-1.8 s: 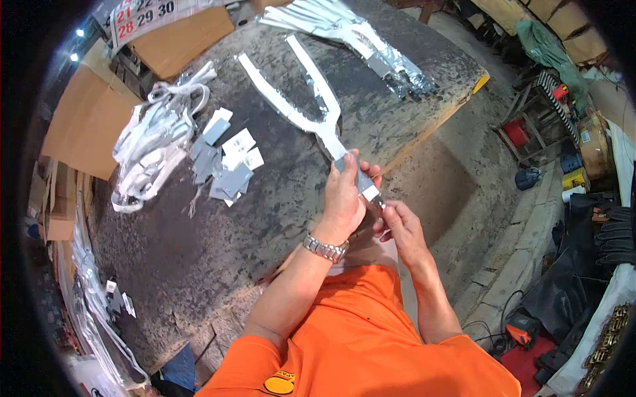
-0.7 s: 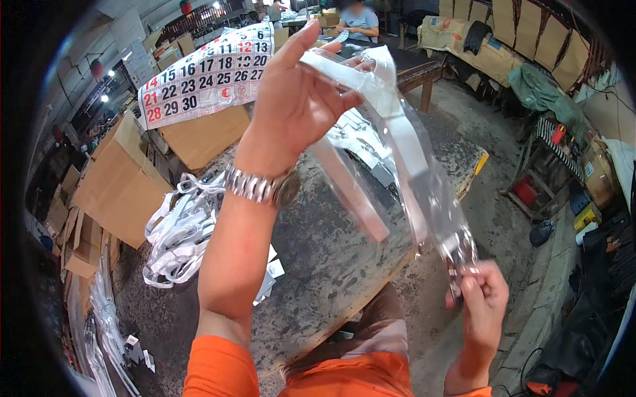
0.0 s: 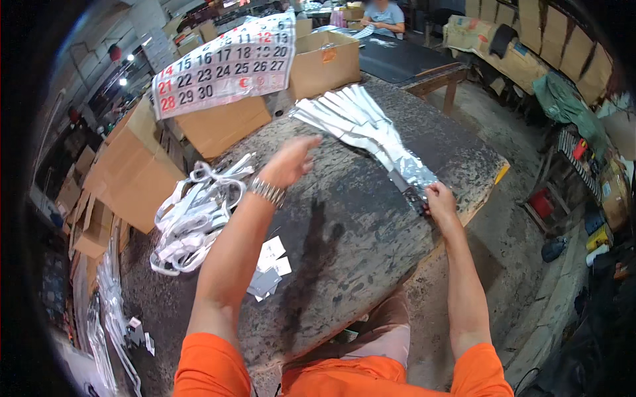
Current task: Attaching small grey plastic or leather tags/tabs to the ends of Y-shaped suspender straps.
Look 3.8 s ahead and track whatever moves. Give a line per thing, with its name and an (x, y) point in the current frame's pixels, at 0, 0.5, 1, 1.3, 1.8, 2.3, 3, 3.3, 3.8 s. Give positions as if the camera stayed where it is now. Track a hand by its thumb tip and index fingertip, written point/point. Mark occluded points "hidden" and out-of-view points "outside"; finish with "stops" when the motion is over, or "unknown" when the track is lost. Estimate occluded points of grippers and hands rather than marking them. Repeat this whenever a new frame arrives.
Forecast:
white Y-shaped suspender strap in clear sleeve: hidden hidden (177, 217) (139, 213) (101, 173) (187, 180) (314, 156) (326, 230) (330, 242)
left hand: (320, 135)/(316, 139) (194, 228)/(194, 224) (153, 218)/(150, 213) (83, 173)/(86, 169) unknown
right hand: (427, 186)/(426, 187) (379, 251)/(382, 236) (372, 254)/(374, 241) (372, 252)/(375, 239) (252, 270)/(273, 190) (413, 361)/(458, 232) (373, 268)/(371, 247) (374, 306)/(375, 291) (381, 321)/(381, 307)

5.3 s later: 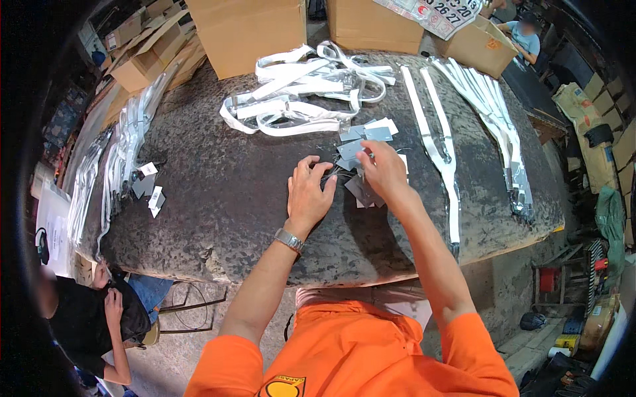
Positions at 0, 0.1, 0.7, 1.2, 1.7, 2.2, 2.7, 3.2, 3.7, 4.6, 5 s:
small grey tag: (351, 151) (351, 151) hidden hidden (372, 112) (548, 188) (462, 294) (453, 284) (450, 291) (453, 256) (453, 254)
left hand: (334, 179)/(328, 167) (332, 178)/(328, 167) (330, 183)/(331, 178) (332, 185)/(330, 179) (327, 180)/(325, 176) (339, 173)/(333, 159) (455, 243)/(449, 216) (455, 240)/(449, 245) (454, 203)/(450, 209) (456, 214)/(456, 210) (456, 218)/(457, 213)
right hand: (360, 154)/(363, 145) (352, 145)/(355, 136) (336, 154)/(331, 143) (325, 156)/(323, 149) (365, 73)/(362, 76) (522, 103)/(514, 89) (468, 272)/(462, 273) (451, 262)/(447, 267) (458, 273)/(453, 270) (458, 244)/(456, 243) (461, 242)/(459, 242)

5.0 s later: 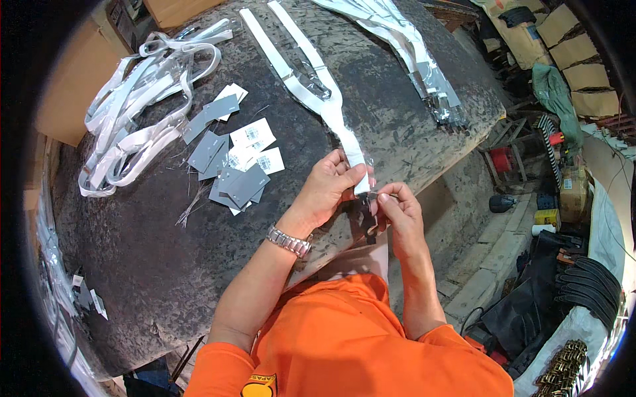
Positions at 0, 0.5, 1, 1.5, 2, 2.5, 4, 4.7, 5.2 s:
small grey tag: (372, 222) (371, 224) (362, 224) (387, 249) (374, 231) (373, 233) (372, 230) (393, 209) (397, 204)
left hand: (363, 167)/(362, 157) (362, 167)/(350, 156) (350, 193)/(347, 186) (335, 182)/(332, 183) (362, 213)/(368, 201) (365, 223)/(368, 204) (354, 239)/(365, 234) (364, 212)/(353, 195) (355, 164)/(359, 165)
right hand: (381, 194)/(378, 194) (370, 191)/(368, 192) (359, 194)/(356, 195) (390, 238)/(385, 232) (382, 217)/(382, 211) (377, 225)/(381, 220) (376, 231)/(369, 233) (390, 218)/(383, 210) (404, 210)/(400, 197)

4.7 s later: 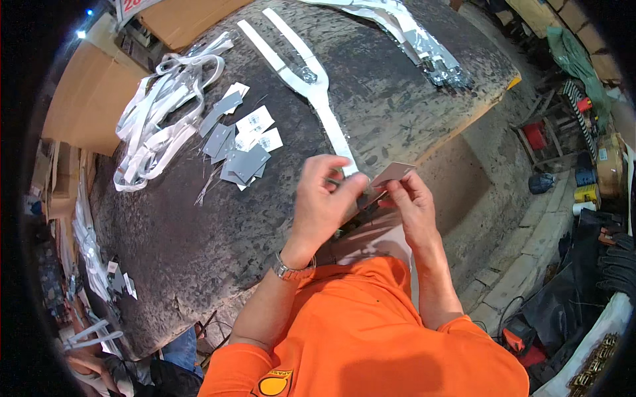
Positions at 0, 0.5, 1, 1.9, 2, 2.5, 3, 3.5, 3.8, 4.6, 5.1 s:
small grey tag: (393, 175) (392, 167) (369, 182) (377, 172) (376, 174) (379, 174) (375, 171) (377, 166) (370, 185) (372, 179) (379, 169)
left hand: (357, 178)/(346, 162) (350, 135)/(357, 137) (346, 121)/(356, 125) (350, 132)/(360, 141) (347, 128)/(359, 142) (346, 135)/(349, 144) (342, 138)/(347, 145) (347, 143)/(353, 149) (341, 133)/(346, 147) (339, 131)/(344, 147) (341, 137)/(351, 148)
right hand: (390, 184)/(383, 176) (400, 172)/(396, 161) (389, 179)/(382, 173) (393, 166)/(387, 163) (394, 168)/(388, 165) (395, 166)/(389, 163) (390, 163)/(384, 159) (395, 162)/(390, 156) (387, 177)/(379, 173) (389, 172)/(381, 166) (397, 161)/(391, 155)

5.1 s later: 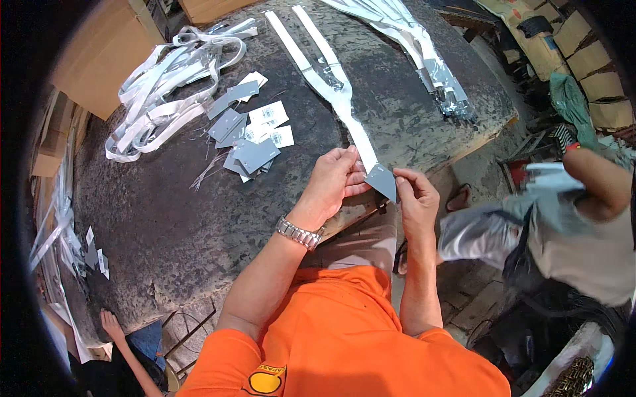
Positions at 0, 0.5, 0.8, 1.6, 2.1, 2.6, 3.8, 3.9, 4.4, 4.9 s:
white Y-shaped suspender strap in clear sleeve: (342, 104) (341, 103) (343, 102) (344, 107) (348, 106) (348, 106) (369, 111) (393, 114) (517, 7) outside
small grey tag: (383, 183) (380, 185) (383, 186) (369, 167) (372, 162) (377, 173) (402, 213) (422, 230) (533, 159) (508, 26)
left hand: (353, 146)/(361, 158) (367, 157)/(363, 158) (363, 153)/(367, 159) (376, 177)/(377, 182) (371, 173)/(375, 181) (382, 199)/(383, 204) (361, 100)/(374, 98) (358, 62)/(376, 61) unknown
right hand: (400, 178)/(396, 171) (398, 186)/(396, 175) (399, 187)/(397, 176) (384, 187)/(386, 171) (393, 216)/(396, 210) (390, 218)/(388, 224) (411, 246)/(406, 246) (422, 256)/(417, 258) (507, 216)/(499, 217) (517, 64)/(510, 68)

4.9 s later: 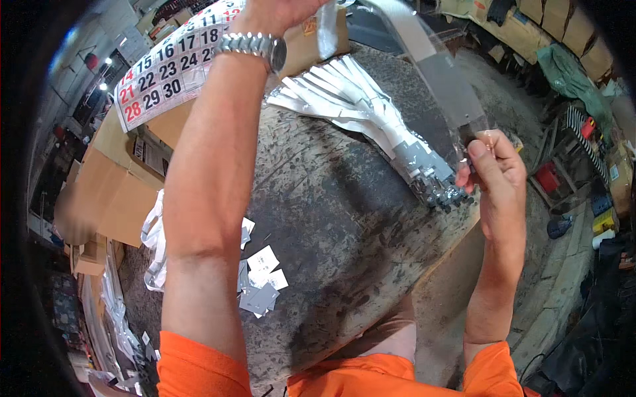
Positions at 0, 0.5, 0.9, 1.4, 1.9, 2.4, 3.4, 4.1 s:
white Y-shaped suspender strap in clear sleeve: (397, 15) (389, 125) hidden hidden hidden hidden hidden hidden
small grey tag: (447, 84) (427, 168) hidden hidden hidden hidden hidden hidden
white Y-shaped suspender strap in clear sleeve: hidden hidden hidden hidden (170, 233) (149, 229) (189, 254) (202, 254)
left hand: outside (239, 198)/(238, 190) (231, 339)/(214, 329) (187, 319)/(173, 311) (168, 251)/(163, 248) (127, 230)/(135, 237) (275, 322)/(278, 308) (190, 292)/(203, 282)
right hand: (475, 140)/(468, 147) (454, 184)/(461, 174) (371, 115)/(369, 96) (359, 212)/(342, 188) (367, 265)/(362, 244) (368, 265)/(363, 244) (283, 328)/(277, 307) (238, 235)/(251, 184)

